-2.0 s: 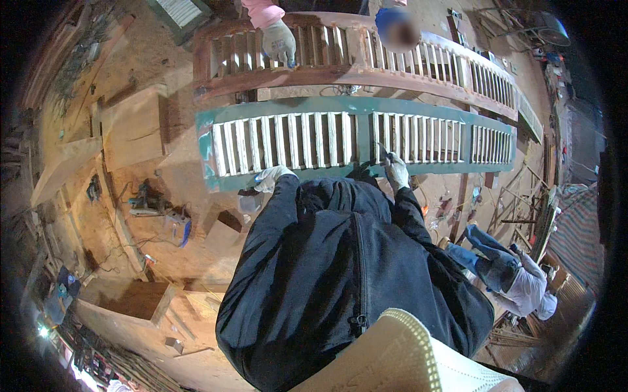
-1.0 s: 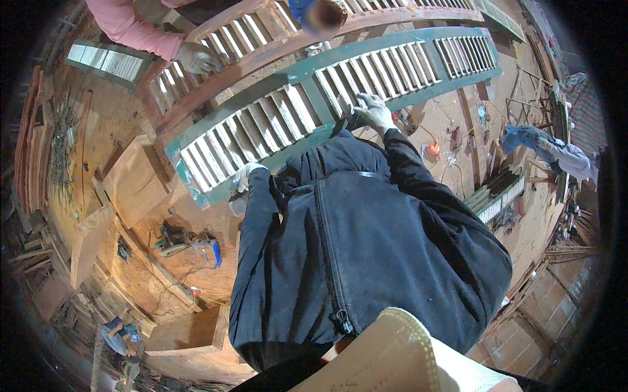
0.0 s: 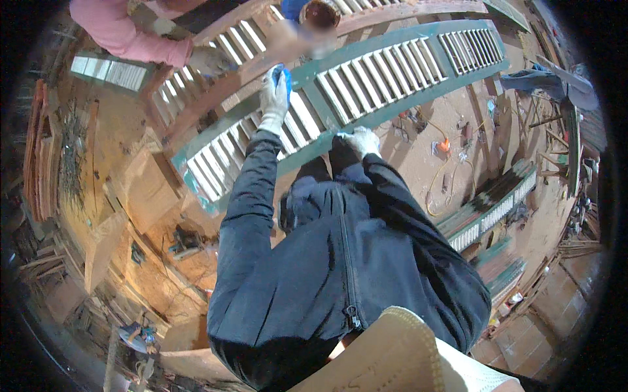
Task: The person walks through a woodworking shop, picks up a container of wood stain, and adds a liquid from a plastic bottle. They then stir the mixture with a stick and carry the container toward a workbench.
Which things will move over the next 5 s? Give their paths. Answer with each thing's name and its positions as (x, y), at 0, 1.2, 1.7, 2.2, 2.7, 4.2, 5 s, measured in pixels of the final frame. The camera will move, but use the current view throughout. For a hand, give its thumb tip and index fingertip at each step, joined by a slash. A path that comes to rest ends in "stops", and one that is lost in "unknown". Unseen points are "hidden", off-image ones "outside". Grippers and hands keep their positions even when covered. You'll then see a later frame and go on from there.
round container of brown wood stain: (320, 18) (451, 139) (501, 197) (516, 195) (545, 192) (564, 192) (562, 213)
left hand: (283, 73)/(280, 67) (426, 139)/(424, 140) (495, 192)/(492, 187) (527, 181)/(523, 181) (530, 154)/(531, 150) (560, 175)/(558, 170) (558, 198)/(556, 193)
right hand: (339, 134)/(353, 135) (438, 185)/(429, 186) (491, 197)/(492, 183) (509, 199)/(512, 188) (541, 197)/(542, 188) (560, 195)/(562, 190) (559, 218)/(560, 213)

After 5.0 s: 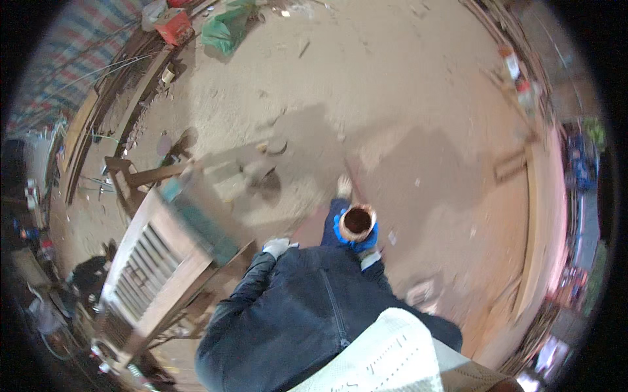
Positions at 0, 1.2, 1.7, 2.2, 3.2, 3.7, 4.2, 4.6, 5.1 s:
round container of brown wood stain: (357, 222) outside outside outside outside stops
left hand: (299, 246)/(289, 246) outside outside outside outside outside outside outside outside
right hand: (381, 222)/(363, 211) (342, 13)/(343, 17) outside outside outside outside outside outside outside

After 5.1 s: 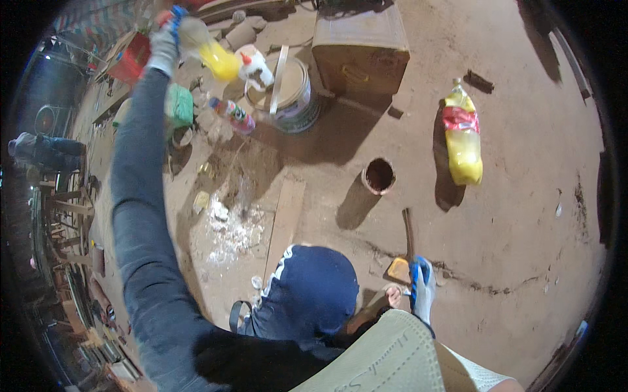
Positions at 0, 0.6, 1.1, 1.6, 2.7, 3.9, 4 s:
clear unlabeled plastic bottle of yellowish liquid: (206, 47) (372, 213) (438, 229) (452, 251) (462, 245) (437, 222) (436, 222)
red bottle cap: (165, 18) (353, 181) (481, 167) (495, 203) (503, 198) (447, 186) (446, 191)
left hand: (174, 20)/(174, 17) (342, 178)/(366, 168) (429, 166)/(438, 151) (362, 157)/(381, 157) (385, 166)/(394, 160) (453, 190)/(459, 179) (452, 195)/(465, 181)
right hand: (416, 267)/(418, 259) (356, 248)/(412, 179) (425, 238)/(463, 206) (485, 244)/(480, 224) (459, 245)/(491, 230) (414, 256)/(468, 220) (411, 258)/(466, 219)

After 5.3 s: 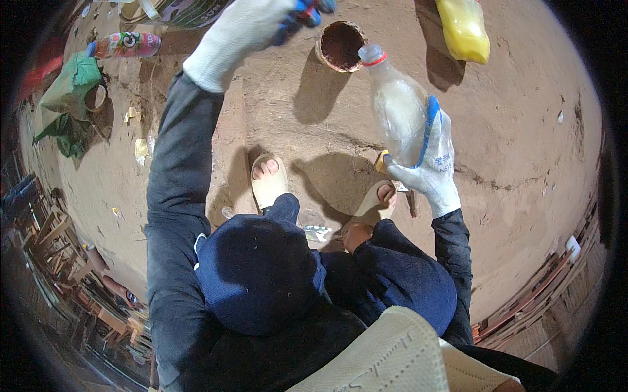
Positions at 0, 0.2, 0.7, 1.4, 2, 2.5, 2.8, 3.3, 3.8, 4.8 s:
clear unlabeled plastic bottle of yellowish liquid: (399, 113) (397, 117) (393, 116) (391, 114) (391, 114) (398, 115) (366, 146) (369, 166) (401, 158) (427, 148)
red bottle cap: (309, 15) (270, 19) (259, 60) (266, 60) (266, 60) (290, 66) (329, 104) (340, 118) (386, 108) (406, 63)
left hand: (341, 6)/(336, 14) outside/(287, 4) (241, 59)/(254, 45) (244, 58)/(257, 46) (247, 59)/(262, 46) (272, 61)/(289, 48) (324, 112)/(333, 83) (338, 133)/(353, 100) (372, 111)/(390, 87) (414, 69)/(418, 44)
right hand: (393, 157)/(429, 98) (393, 160)/(424, 102) (393, 156)/(421, 98) (395, 155)/(421, 96) (395, 155)/(422, 95) (385, 160)/(429, 109) (368, 185)/(389, 132) (369, 218)/(393, 138) (377, 196)/(427, 136) (395, 192)/(445, 119)

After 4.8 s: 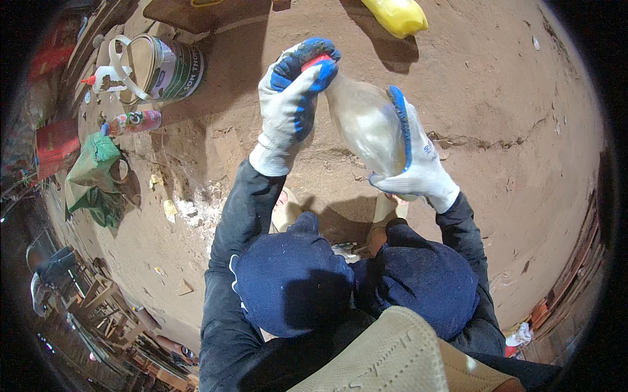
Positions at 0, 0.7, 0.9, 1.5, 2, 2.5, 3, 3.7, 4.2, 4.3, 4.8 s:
round container of brown wood stain: (294, 74) (294, 74) (294, 74) (311, 101) (323, 107) (332, 112) (329, 116) (332, 110) stops
clear unlabeled plastic bottle of yellowish liquid: (367, 122) (357, 19) (355, 33) (350, 40) stops
long wooden stirring stick: (393, 184) (393, 184) (393, 184) (391, 141) (489, 191) (381, 136) (389, 135) (387, 168) (403, 135) stops
left hand: (323, 66)/(322, 45) (283, 103)/(250, 74) (302, 112)/(258, 66) (337, 120)/(310, 92) (349, 123)/(307, 89) (345, 123)/(319, 93) (342, 128)/(317, 95) (342, 122)/(327, 91) stops
right hand: (376, 178)/(389, 93) (339, 11)/outside (345, 23)/outside (411, 174)/(422, 169) (452, 173)/(451, 164) (370, 115)/(364, 103) (364, 121)/(358, 109) (366, 141)/(353, 128) (363, 122)/(359, 115) stops

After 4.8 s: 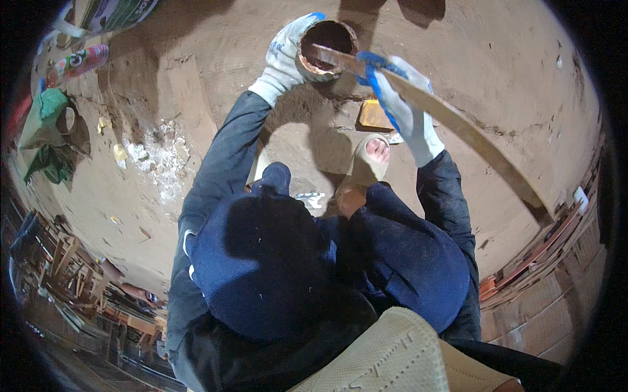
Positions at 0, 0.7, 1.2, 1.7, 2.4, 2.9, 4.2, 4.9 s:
round container of brown wood stain: (328, 49) (327, 44) (329, 47) (331, 44) (332, 48) (342, 46) (342, 51) (345, 51)
long wooden stirring stick: (451, 119) (435, 156) (430, 143) (468, 128) (478, 141) (433, 172) (486, 85) (500, 92)
left hand: (328, 61)/(322, 20) (330, 62)/(323, 21) (330, 57)/(328, 21) (325, 55)/(328, 16) (329, 64)/(340, 18) (333, 63)/(347, 18) (342, 65)/(349, 21) (336, 68)/(352, 23)
right hand: (373, 74)/(369, 62) (360, 87)/(355, 73) (359, 71)/(356, 55) (374, 60)/(369, 50) (354, 61)/(356, 78) (352, 93)/(360, 99) (421, 37)/(411, 62) (399, 44)/(395, 66)

